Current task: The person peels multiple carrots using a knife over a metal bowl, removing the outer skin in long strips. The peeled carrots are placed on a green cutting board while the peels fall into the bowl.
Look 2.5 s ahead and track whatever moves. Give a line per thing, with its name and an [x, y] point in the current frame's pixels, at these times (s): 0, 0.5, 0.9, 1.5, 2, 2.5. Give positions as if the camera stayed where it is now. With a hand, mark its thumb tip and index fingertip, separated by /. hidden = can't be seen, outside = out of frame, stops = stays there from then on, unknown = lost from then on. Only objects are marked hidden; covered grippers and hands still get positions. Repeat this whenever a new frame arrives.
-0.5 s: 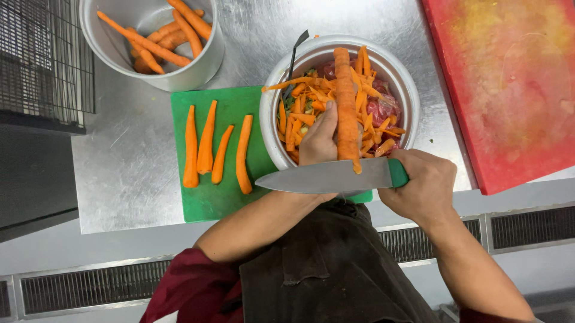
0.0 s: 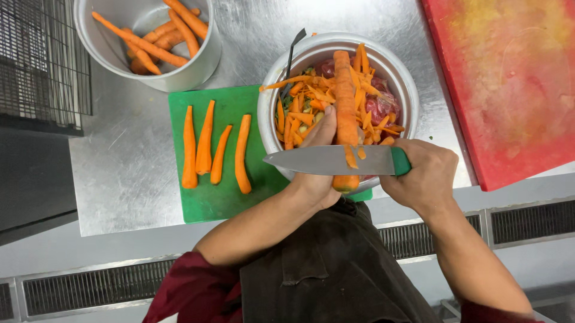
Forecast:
large orange carrot: [346, 121] [346, 131] [347, 136] [349, 145] [343, 153] [347, 153]
green-handled kitchen knife: [350, 161] [377, 133] [364, 132] [365, 123] [393, 100] [370, 113]
left hand: [326, 113]/[351, 117] [323, 121]/[353, 133] [334, 131]/[353, 140] [329, 131]/[357, 139] [319, 142]/[350, 150] [327, 138]/[358, 146]
right hand: [385, 163]/[393, 156] [392, 145]/[406, 150] [387, 141]/[400, 146] [387, 134]/[401, 145] [404, 123]/[417, 133] [393, 127]/[410, 138]

